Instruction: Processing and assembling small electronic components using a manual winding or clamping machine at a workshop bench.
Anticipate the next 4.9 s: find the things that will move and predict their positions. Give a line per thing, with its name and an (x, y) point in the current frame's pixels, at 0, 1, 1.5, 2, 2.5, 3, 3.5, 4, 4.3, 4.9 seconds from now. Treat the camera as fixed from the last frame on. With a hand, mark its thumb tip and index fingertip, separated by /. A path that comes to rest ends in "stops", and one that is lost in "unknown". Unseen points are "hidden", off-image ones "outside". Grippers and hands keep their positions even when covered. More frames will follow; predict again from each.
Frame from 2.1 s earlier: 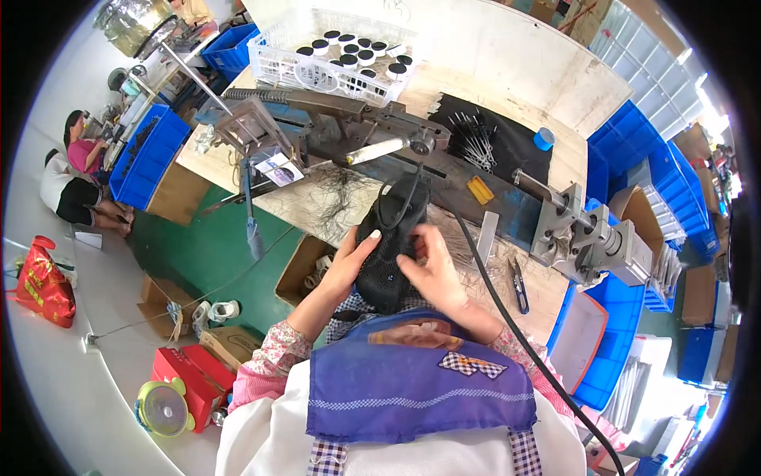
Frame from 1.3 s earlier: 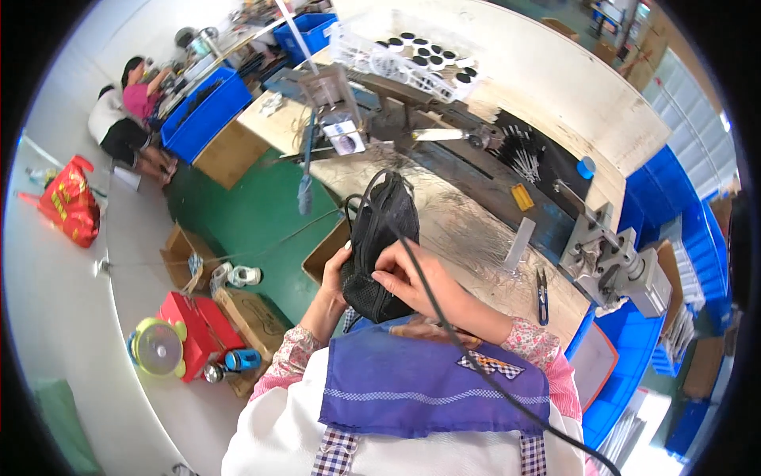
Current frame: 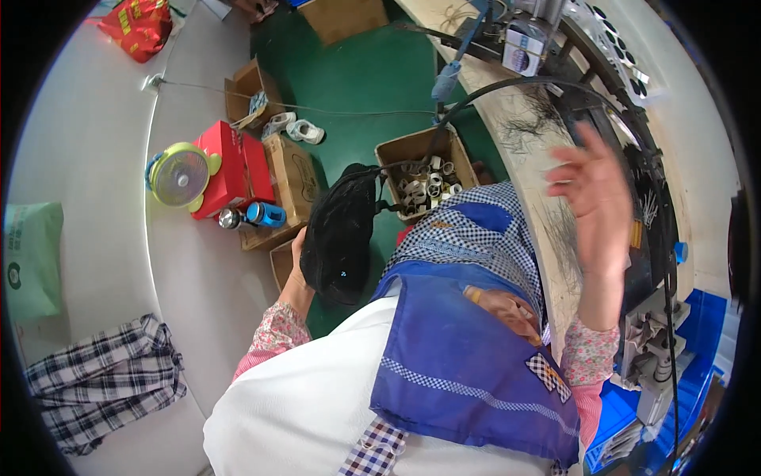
black mesh waist pouch: (340, 234) (356, 246) (351, 249) (349, 271) (331, 276) hidden hidden hidden hidden hidden
left hand: (324, 225)/(338, 207) (323, 244)/(333, 222) (329, 191)/(379, 212) (367, 212)/(386, 220) (345, 215)/(355, 217) (361, 214)/(366, 222) (381, 209)/(383, 221) (380, 208)/(380, 224) (439, 188)/(438, 210) (515, 254)/(507, 246)
right hand: (599, 161)/(576, 131) (353, 252)/(349, 226) (363, 282)/(352, 254) (396, 296)/(387, 270) (541, 370)/(536, 355) (506, 402)/(498, 393) (484, 409)/(472, 405) (547, 377)/(538, 370) (546, 317)/(542, 316) (556, 248)/(535, 254)

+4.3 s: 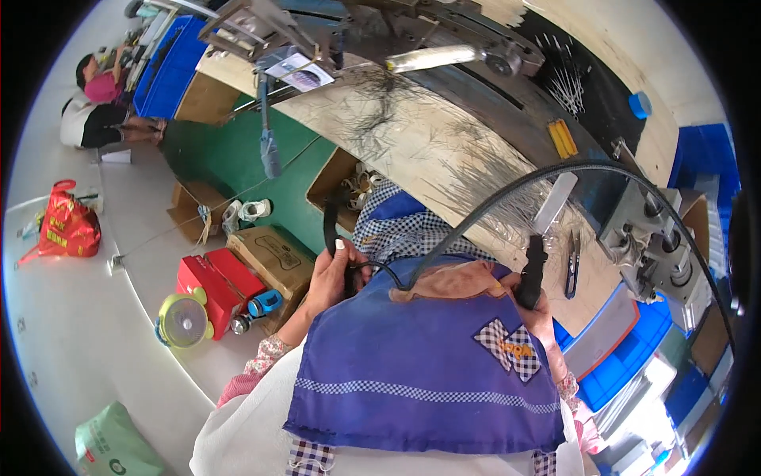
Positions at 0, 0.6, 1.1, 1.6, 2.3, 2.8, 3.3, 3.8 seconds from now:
left hand: (337, 238)/(351, 253) (433, 253)/(426, 245) (388, 239)/(394, 219) (221, 146)/(262, 85) (364, 185)/(390, 202) (374, 219)/(372, 238) (447, 255)/(439, 249) (445, 210)/(463, 216)
right hand: (501, 291)/(497, 292) (459, 234)/(448, 246) (454, 244)/(454, 247) (455, 256)/(457, 259) (458, 282)/(458, 268) (447, 277)/(448, 256) (457, 248)/(456, 243) (482, 245)/(474, 239)

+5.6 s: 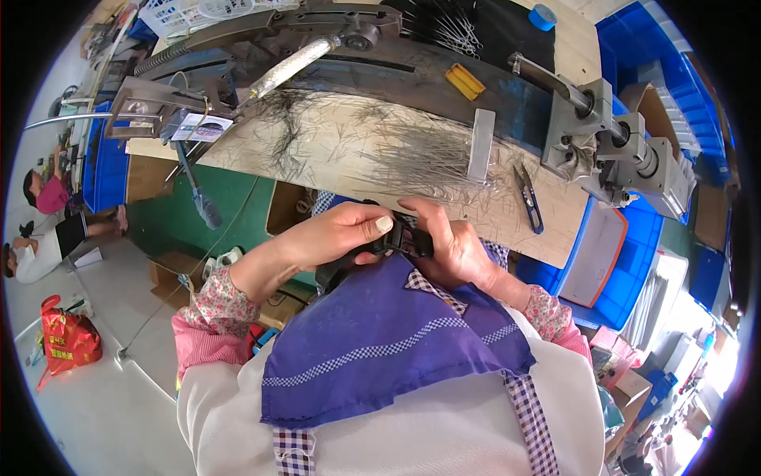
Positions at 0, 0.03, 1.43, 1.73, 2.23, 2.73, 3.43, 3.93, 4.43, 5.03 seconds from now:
left hand: (395, 220)/(393, 246) (396, 219)/(394, 245) (363, 257)/(376, 245) (367, 242)/(375, 231) (305, 242)/(304, 235) (349, 276)/(344, 258) (340, 184)/(348, 178) (338, 220)/(344, 217) (331, 225)/(332, 220) (279, 242)/(285, 234)
right hand: (412, 243)/(411, 197) (412, 244)/(411, 198) (486, 272)/(486, 258) (497, 288)/(500, 276) (513, 277)/(513, 269) (392, 241)/(394, 230) (527, 208)/(532, 198) (513, 218)/(517, 207) (483, 312)/(458, 309) (494, 297)/(479, 297)

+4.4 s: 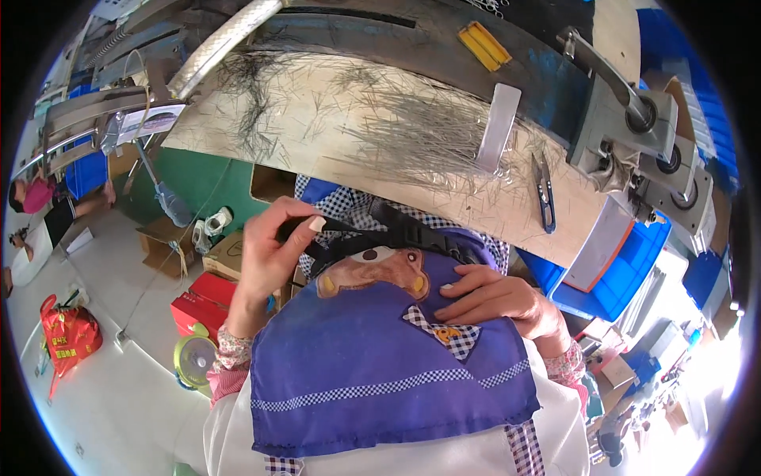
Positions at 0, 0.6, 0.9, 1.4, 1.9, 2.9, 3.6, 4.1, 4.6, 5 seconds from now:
blue-handled thread snips: (545, 193) (545, 193) (548, 190) (550, 182) (481, 173) hidden hidden hidden hidden hidden
flat metal comb plate: (498, 127) (498, 127) (498, 127) (498, 127) (498, 127) (508, 147) hidden hidden hidden (406, 149)
left hand: (310, 217)/(311, 210) (257, 229)/(262, 218) (281, 203)/(286, 189) (424, 188)/(435, 183) (442, 173)/(453, 160) (298, 28)/(291, 18) (335, 28)/(298, 3) (151, 146)/(162, 130) (131, 131)/(143, 115) (128, 141)/(136, 133)
right hand: (480, 328)/(453, 322) (494, 309)/(477, 309) (544, 202)/(564, 177) (541, 192)/(559, 181) (503, 195)/(508, 181) (502, 145)/(505, 144) (482, 147)/(486, 128) (487, 151)/(495, 140) (310, 179)/(320, 147) (436, 40)/(420, 14)

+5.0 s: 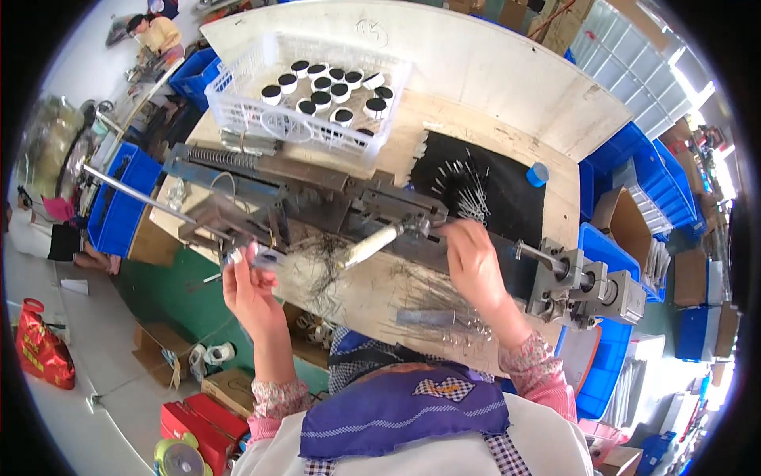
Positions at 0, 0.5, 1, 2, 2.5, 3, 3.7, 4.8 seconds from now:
blue-handled thread snips: hidden hidden (357, 279) (276, 272) (288, 268) (256, 250) hidden hidden
left hand: (236, 257)/(243, 254) (237, 261)/(246, 255) (241, 256)/(251, 260) (241, 253)/(251, 263) (230, 270)/(223, 266) (218, 264)/(217, 266) (248, 354)/(247, 344) (250, 235)/(201, 229)
right hand: (449, 249)/(443, 233) (379, 217)/(381, 198) (354, 282)/(357, 267) (269, 243)/(269, 279) (272, 246)/(275, 278) (240, 256)/(240, 260) (382, 325)/(370, 321) (345, 103)/(346, 80)

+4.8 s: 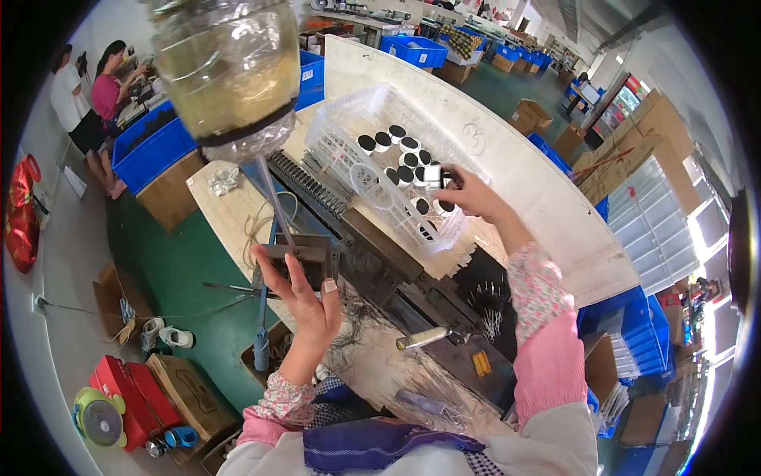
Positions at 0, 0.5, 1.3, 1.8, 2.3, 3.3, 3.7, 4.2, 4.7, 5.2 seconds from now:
blue-handled thread snips: hidden (421, 325) hidden hidden hidden (327, 153) (323, 98) (322, 150) (460, 276) (460, 306)
black bristle bundle in white paper band: (432, 176) (381, 331) (364, 327) (374, 325) (346, 349) (289, 288) (305, 272) stops
metal press rod with wrapped weight: (272, 196) (272, 196) (272, 196) (272, 196) (272, 196) (286, 141) (277, 163) (279, 145) (276, 157) (276, 157)
left hand: (323, 278)/(290, 253) (361, 333)/(376, 294) (356, 339)/(347, 318) (355, 337)/(351, 318) (319, 349)/(343, 345) (275, 295)/(278, 298) (298, 280)/(302, 283) (307, 266)/(312, 266) (301, 268)/(301, 274) (307, 269)/(304, 269)
right hand: (439, 198)/(442, 173) (395, 373)/(362, 312) (367, 338)/(372, 326) (373, 339)/(384, 308) (364, 363)/(344, 343) (289, 155)/(278, 170) (277, 108)/(259, 122) (280, 151)/(267, 154) (458, 240)/(424, 229) (459, 277)/(430, 272)

